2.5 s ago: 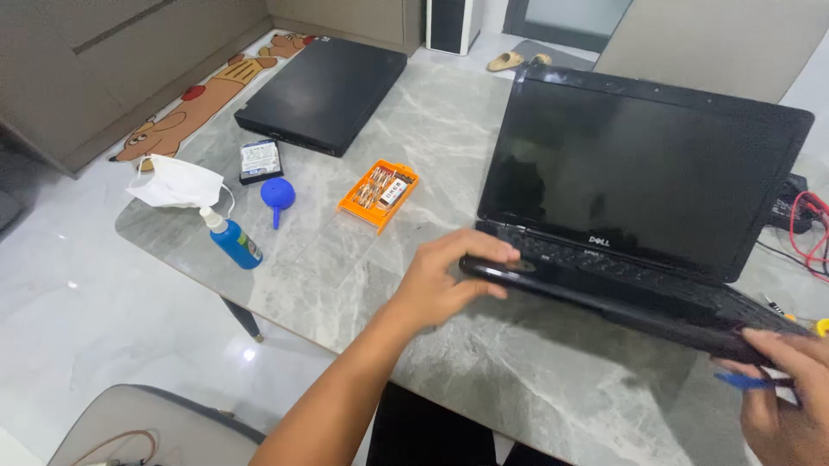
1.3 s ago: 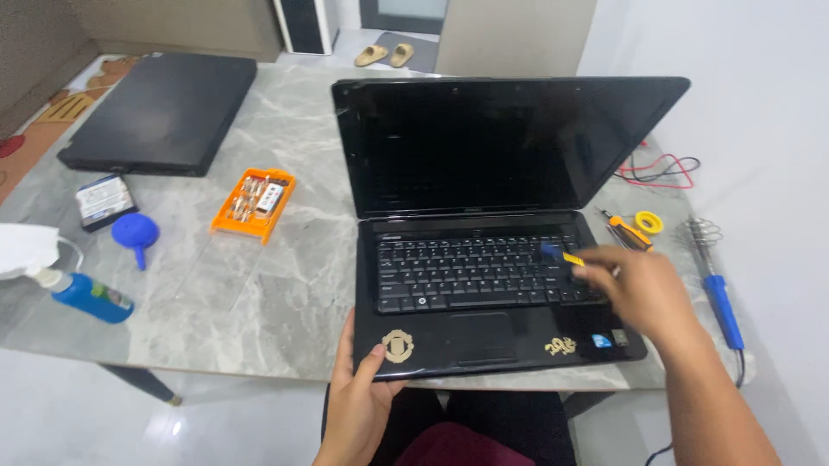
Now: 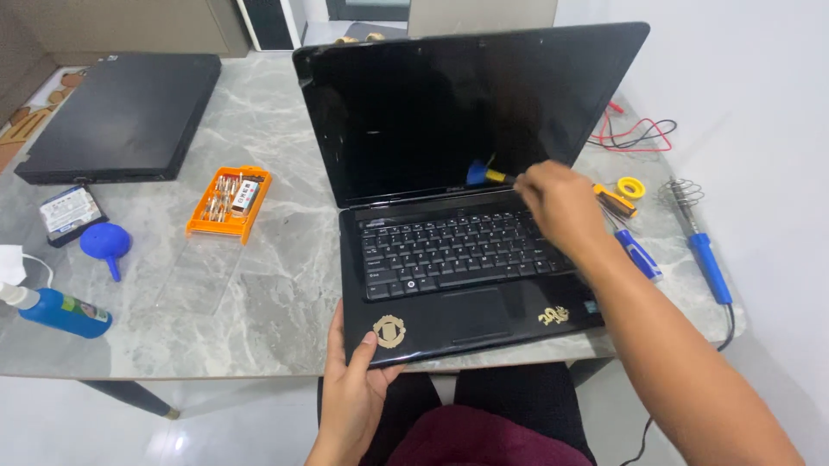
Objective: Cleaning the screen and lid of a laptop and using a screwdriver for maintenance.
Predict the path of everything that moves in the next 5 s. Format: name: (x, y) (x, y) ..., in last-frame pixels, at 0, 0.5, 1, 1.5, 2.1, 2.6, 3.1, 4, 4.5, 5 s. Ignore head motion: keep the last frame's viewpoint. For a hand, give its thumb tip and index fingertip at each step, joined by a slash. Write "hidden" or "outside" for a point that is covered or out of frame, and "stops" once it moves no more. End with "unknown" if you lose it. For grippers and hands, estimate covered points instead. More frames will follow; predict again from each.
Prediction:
small brush with blue bristles: (505, 179) (594, 116) (556, 153) (543, 157) (495, 173) (531, 96) (431, 173) (388, 103) (362, 124) (380, 201)
right hand: (518, 188)/(522, 190) (611, 129)/(605, 132) (583, 166)/(568, 165) (560, 158)/(555, 164) (506, 173)/(522, 172) (540, 112)/(552, 119) (449, 177)/(442, 173) (401, 119)/(420, 122) (373, 138)/(395, 144) (392, 205)/(411, 207)

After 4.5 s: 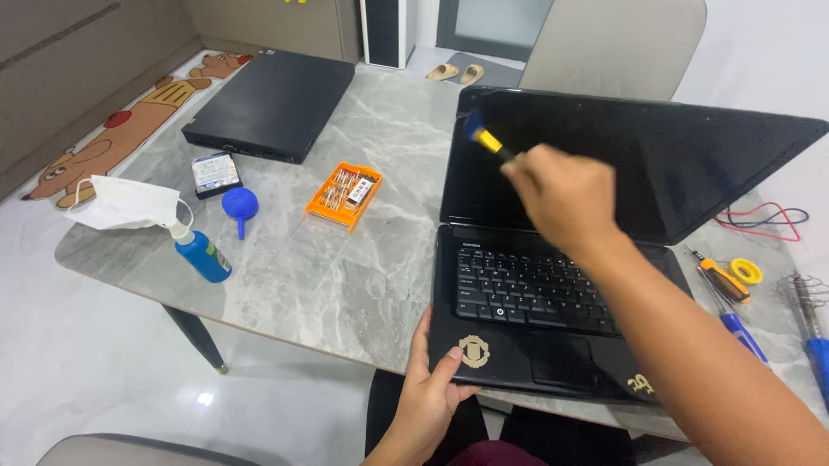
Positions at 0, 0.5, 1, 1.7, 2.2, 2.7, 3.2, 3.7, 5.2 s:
black Dell laptop: (567, 246) (576, 243) (573, 241) (566, 244) (567, 241) (565, 243) (564, 235) (569, 237) (562, 200)
small brush with blue bristles: (500, 150) (486, 223) (621, 236) (822, 185) (717, 237) (562, 284) (583, 371) (661, 316) (638, 271)
left hand: (457, 349)/(434, 304) (456, 351)/(431, 309) (457, 349)/(431, 308) (457, 347)/(431, 305) (458, 346)/(432, 304) (458, 349)/(431, 306) (458, 345)/(431, 303) (461, 318)/(469, 307) (462, 259)/(450, 228)
right hand: (506, 165)/(526, 174) (496, 229)/(515, 235) (634, 249)/(643, 245) (804, 206)/(798, 220) (709, 249)/(712, 250) (559, 300)/(560, 290) (603, 383)/(600, 381) (668, 337)/(668, 334) (639, 303)/(642, 301)

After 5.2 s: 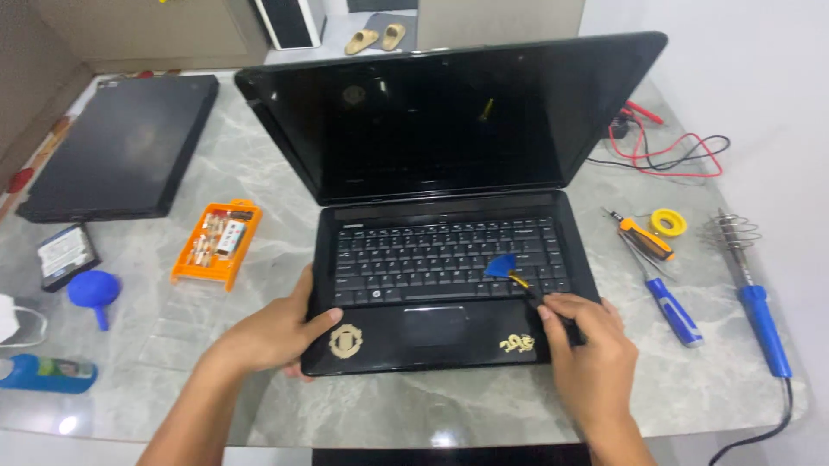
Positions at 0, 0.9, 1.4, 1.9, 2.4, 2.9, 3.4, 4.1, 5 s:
small brush with blue bristles: (527, 287) (485, 346) (272, 296) (263, 313) (263, 314) (266, 313) (255, 320) stops
blue-handled screwdriver: (666, 302) (666, 302) (682, 305) (698, 265) (643, 217) (632, 217) (784, 221) outside (371, 263)
orange and black screwdriver: (642, 237) (642, 237) (642, 237) (642, 237) (632, 225) (631, 240) (708, 241) (780, 372) (308, 317)
yellow plastic ring: (668, 223) (668, 223) (668, 223) (668, 223) (674, 225) (680, 227) (689, 231) (745, 346) (292, 294)
metal tweezers: (640, 252) (640, 252) (640, 252) (640, 252) (640, 252) (640, 252) (640, 252) (648, 287) hidden
left hand: (336, 314)/(327, 271) (459, 347)/(475, 332) (272, 308)/(269, 298) (270, 319)/(256, 306) (269, 322)/(254, 302) (273, 320)/(257, 300) (334, 293)/(332, 279) (641, 289)/(647, 277) (264, 288)/(282, 278)
right hand: (545, 312)/(547, 310) (517, 354)/(504, 354) (672, 326)/(683, 305) (696, 283)/(700, 260) (632, 243)/(660, 226) (630, 256)/(644, 229) (704, 239)/(758, 245) (776, 367)/outside (307, 306)/(350, 305)

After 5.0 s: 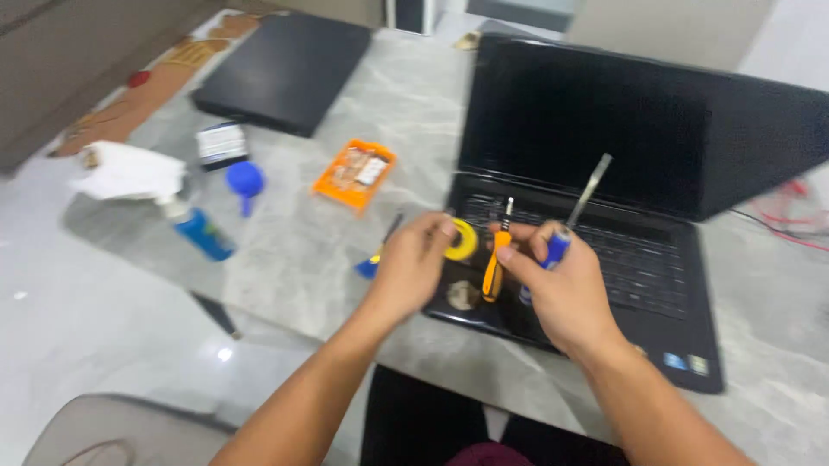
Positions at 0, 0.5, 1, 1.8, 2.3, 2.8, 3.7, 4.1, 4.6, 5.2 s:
black Dell laptop: (589, 207) (589, 207) (589, 207) (589, 207) (589, 207) (603, 221) (587, 275) (583, 280) stops
blue-handled screwdriver: (562, 236) (435, 184) (425, 166) (429, 161) (431, 157) (442, 185) stops
orange and black screwdriver: (497, 259) (412, 227) (403, 207) stops
yellow plastic ring: (460, 239) (384, 241) (377, 246) stops
blue spray bottle: (198, 229) (198, 229) (198, 229) (226, 238) (249, 240) (319, 259) (442, 311) (464, 306) (419, 288) (542, 220)
gray-blue cleaning cloth: hidden hidden hidden hidden hidden hidden (609, 143) (576, 171) (600, 124) (657, 219)
left hand: (447, 224)/(454, 223) (373, 228)/(367, 226) (358, 231)/(365, 214) (204, 227)/(167, 193) (250, 211)/(228, 189) (348, 253)/(335, 245) (445, 267)/(430, 256) (465, 254)/(443, 240) (400, 260)/(383, 230) (561, 170)/(588, 136)
right hand: (491, 251)/(535, 263) (417, 209)/(427, 205) (406, 190)/(420, 185) (423, 173)/(433, 138) (420, 168)/(419, 149) (747, 140)/(735, 121) (648, 278)/(637, 236) (570, 177)/(589, 174) (614, 133)/(602, 116) (684, 206)/(688, 207)

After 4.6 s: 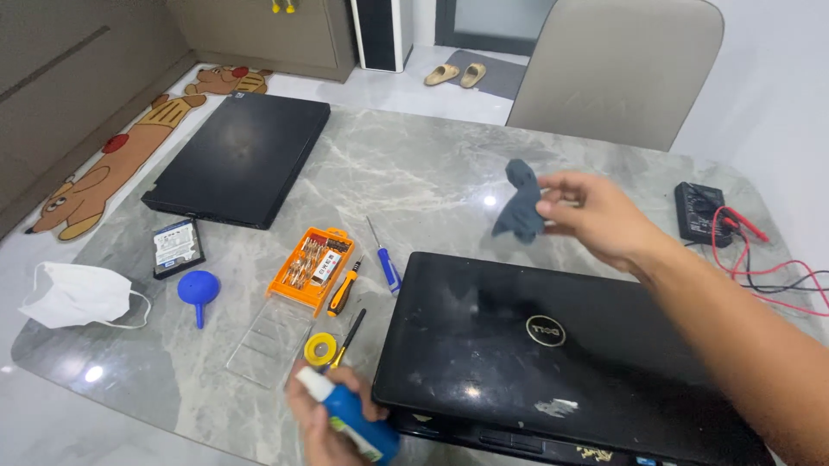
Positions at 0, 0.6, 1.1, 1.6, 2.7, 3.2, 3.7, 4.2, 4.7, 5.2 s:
blue spray bottle: (352, 419) (454, 345) (562, 287) hidden (392, 233) (186, 338) (180, 334) (185, 329) stops
gray-blue cleaning cloth: (521, 203) (574, 340) (600, 343) (595, 288) (641, 315) (650, 341) (675, 381) (670, 463) (505, 445) (411, 425)
left hand: (322, 403)/(309, 355) (459, 316)/(488, 263) (557, 338)/(595, 282) (559, 288)/(605, 261) (398, 272)/(406, 210) (183, 352)/(122, 326) (196, 354)/(102, 340) outside/(392, 416) (420, 444)/(390, 374) (386, 447)/(347, 367)
right hand: (538, 207)/(525, 186) (604, 311)/(608, 309) (627, 299)/(597, 295) (636, 263)/(603, 252) (694, 285)/(660, 272) (698, 317)/(661, 297) (716, 345)/(702, 345) (612, 460)/(647, 426) outside/(489, 444) outside/(390, 443)

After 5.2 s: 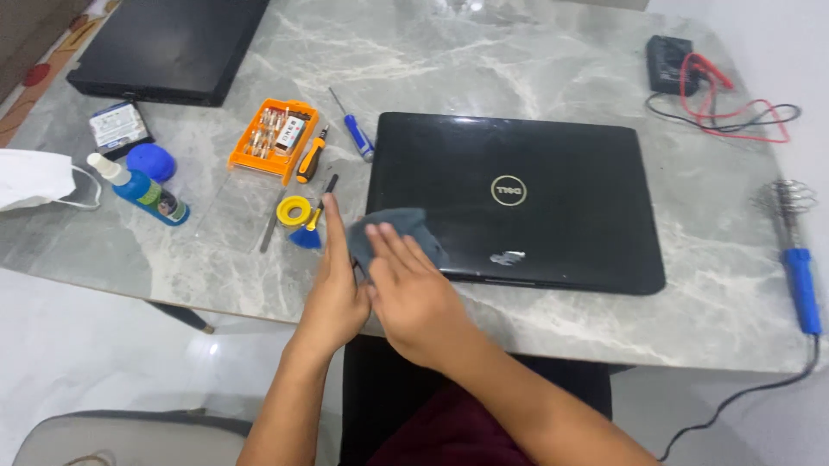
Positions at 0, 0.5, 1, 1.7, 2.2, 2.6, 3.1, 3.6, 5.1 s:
gray-blue cleaning cloth: (392, 239) (552, 243) (405, 126) (400, 203) (582, 124) (553, 236) (423, 189) (597, 144) hidden
left hand: (370, 277)/(323, 193) (377, 267)/(310, 193) (363, 253)/(306, 198) (375, 263)/(330, 199) (396, 265)/(397, 228) (393, 269)/(376, 212) (386, 272)/(343, 201) (388, 269)/(348, 202) (377, 261)/(357, 212)
right hand: (366, 290)/(374, 269) (514, 288)/(525, 285) (376, 200)/(376, 131) (385, 330)/(365, 227) (517, 161)/(551, 114) (496, 340)/(520, 239) (382, 262)/(379, 189) (559, 175)/(575, 124) (528, 82)/(552, 40)

